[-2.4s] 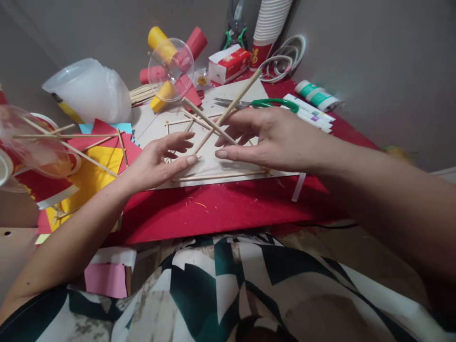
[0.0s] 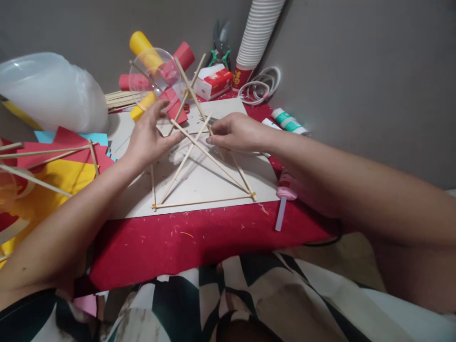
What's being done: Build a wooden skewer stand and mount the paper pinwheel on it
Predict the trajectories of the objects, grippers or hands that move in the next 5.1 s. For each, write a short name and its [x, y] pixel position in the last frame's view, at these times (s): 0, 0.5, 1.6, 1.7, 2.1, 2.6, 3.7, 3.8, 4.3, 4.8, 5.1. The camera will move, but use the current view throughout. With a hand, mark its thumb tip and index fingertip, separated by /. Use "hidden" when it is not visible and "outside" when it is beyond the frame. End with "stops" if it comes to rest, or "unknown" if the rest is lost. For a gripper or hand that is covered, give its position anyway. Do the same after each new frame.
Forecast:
crossed pair of wooden skewers: [195, 143] [193, 153] stops
crossed pair of wooden skewers: [190, 88] [200, 78] [198, 122] [198, 123] [192, 115] [193, 116] [182, 79] [182, 79] [183, 92] [180, 98] [182, 102]
scissors with green and orange handles: [212, 121] [212, 121] [212, 121] [212, 121] [212, 121] [212, 121] [212, 121] [212, 121] [212, 121] [238, 127] [238, 126]
left hand: [186, 136]/[174, 107] [198, 175]/[192, 142] [154, 161]/[158, 158] [150, 164]/[156, 160] [141, 155]/[145, 153] [166, 149]/[161, 152] [159, 134]/[162, 136] [161, 139]/[158, 140] [216, 108]/[207, 106] [208, 107]/[207, 119] [208, 109]/[207, 124]
right hand: [207, 141]/[214, 148] [214, 136]/[215, 142] [214, 144]/[216, 143] [215, 145]/[217, 144] [218, 139]/[215, 140] [216, 136]/[218, 141] [210, 120]/[204, 120] [211, 120]/[205, 120] [213, 121]/[207, 124] [247, 127]/[239, 114] [244, 132]/[238, 114]

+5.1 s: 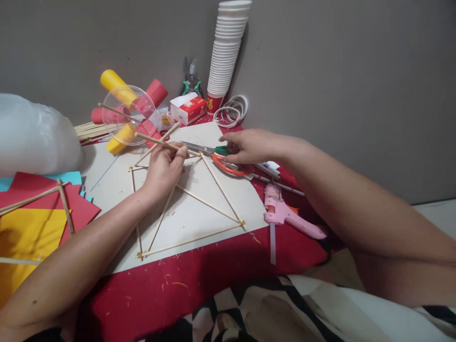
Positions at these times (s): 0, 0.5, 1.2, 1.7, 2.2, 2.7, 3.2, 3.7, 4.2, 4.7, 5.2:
crossed pair of wooden skewers: [160, 142] [160, 142] [162, 139] [162, 141] [166, 142] [174, 141] [177, 140] stops
pink hot glue gun: [284, 213] [284, 213] [284, 213] [293, 210] [261, 171] [214, 160] [212, 161] [212, 162] [212, 162] [214, 162] [222, 156]
scissors with green and orange handles: [218, 154] [223, 145] [220, 139] stops
left hand: [187, 146]/[188, 158] [187, 147]/[189, 160] [188, 147]/[189, 159] [186, 149]/[186, 161] [186, 152]/[186, 162] [186, 157]/[187, 165] [187, 157]/[188, 162] stops
right hand: [224, 160]/[217, 142] [226, 151]/[222, 136] [288, 211]/[290, 194] [297, 219]/[291, 206] [250, 182]/[267, 194] [208, 167]/[224, 177] [211, 169]/[224, 176] [211, 167]/[225, 176] [212, 167]/[231, 178] [215, 166]/[232, 176] [223, 159]/[230, 167]

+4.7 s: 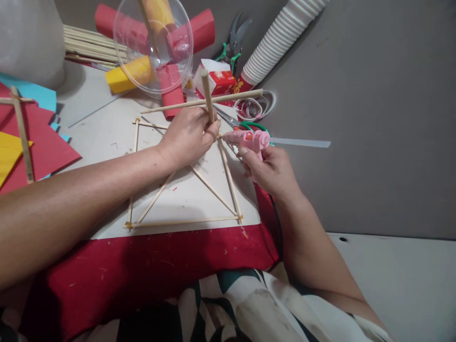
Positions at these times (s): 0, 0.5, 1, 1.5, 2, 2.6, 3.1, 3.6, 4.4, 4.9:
crossed pair of wooden skewers: [209, 100] [209, 104] [205, 105] [208, 102] [218, 90] [203, 101] [211, 92] [210, 84] [217, 65] [221, 64]
pink hot glue gun: [251, 142] [260, 138] [251, 153] [267, 170] [267, 170] [267, 170] [267, 170] [267, 170] [267, 170] [257, 157]
left hand: [216, 125]/[215, 134] [216, 126]/[216, 136] [218, 127]/[214, 135] [220, 124]/[217, 134] [223, 118]/[218, 132] [218, 121]/[217, 132] [212, 138]/[203, 145] [170, 114]/[171, 100] [181, 118]/[165, 121] [188, 113]/[176, 124]
right hand: [237, 149]/[247, 166] [245, 145]/[246, 157] [251, 160]/[255, 153] [227, 139]/[225, 148] [227, 142]/[222, 149] [216, 136]/[210, 133] [211, 131]/[210, 134] [215, 129]/[211, 131] [243, 125]/[240, 115] [248, 167]/[258, 139]

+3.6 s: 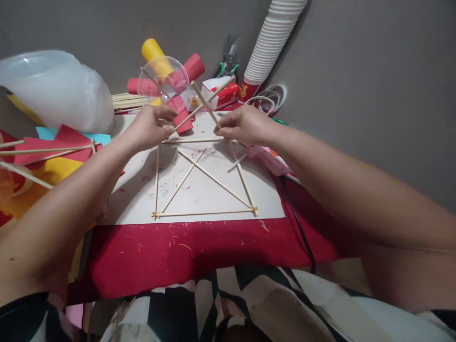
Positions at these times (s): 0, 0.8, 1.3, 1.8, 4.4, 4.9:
crossed pair of wooden skewers: [204, 103] [204, 90] [206, 89] [213, 93] stops
pink hot glue gun: [266, 158] [266, 158] [263, 150] [291, 137] [174, 153] [238, 150]
left hand: [177, 132]/[178, 122] [186, 132]/[175, 137] [190, 128]/[183, 137] [189, 128]/[178, 137] [186, 129]/[184, 131] [185, 128]/[186, 132]
right hand: [219, 134]/[215, 137] [241, 125]/[238, 118] [262, 162]/[270, 133] [289, 146]/[273, 123] [171, 163]/[168, 158] unknown

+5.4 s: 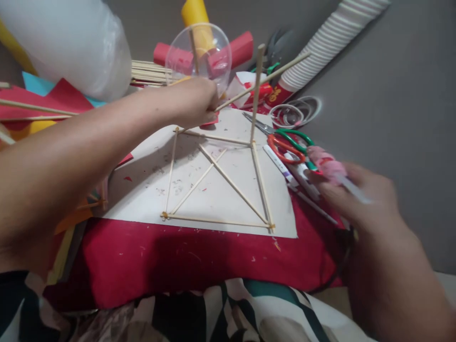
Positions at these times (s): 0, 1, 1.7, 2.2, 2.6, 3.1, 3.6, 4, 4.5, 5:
crossed pair of wooden skewers: [257, 85] [253, 88] [251, 94] [253, 90] [248, 100] [248, 91] [249, 83] [244, 87] [238, 102] [243, 92]
pink hot glue gun: [328, 166] [307, 166] stops
left hand: [208, 118]/[202, 127] [197, 126]/[198, 129] [174, 144]/[173, 143] [174, 144]/[174, 144] [175, 142]/[172, 144] [173, 143]/[172, 143] [173, 142]/[173, 143] [173, 142]/[172, 142] [169, 135]/[167, 131] [173, 139]/[175, 135]
right hand: [306, 173]/[311, 175] [210, 101]/[214, 122] [195, 119]/[194, 127] [193, 116]/[193, 126] [191, 123]/[192, 126] [192, 115]/[194, 127] [192, 112]/[195, 121] [188, 115]/[191, 126] [189, 126]/[191, 121] [191, 122]/[192, 127]

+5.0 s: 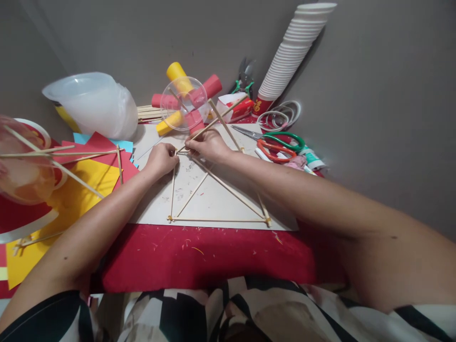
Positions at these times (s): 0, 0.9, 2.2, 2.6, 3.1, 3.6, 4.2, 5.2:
crossed pair of wooden skewers: [219, 117] [215, 127] [214, 112] [213, 113] [218, 117] [229, 114] [229, 109] [226, 118]
left hand: [175, 158]/[177, 154] [193, 168]/[193, 166] [200, 175]/[205, 164] [205, 174]/[210, 167] [205, 169]/[207, 151] unknown
right hand: [186, 144]/[186, 147] [184, 146]/[184, 145] [184, 136]/[186, 146] [183, 131]/[189, 146] [187, 134]/[196, 149] [196, 122]/[198, 143] [192, 124]/[193, 139] [189, 134]/[191, 143]

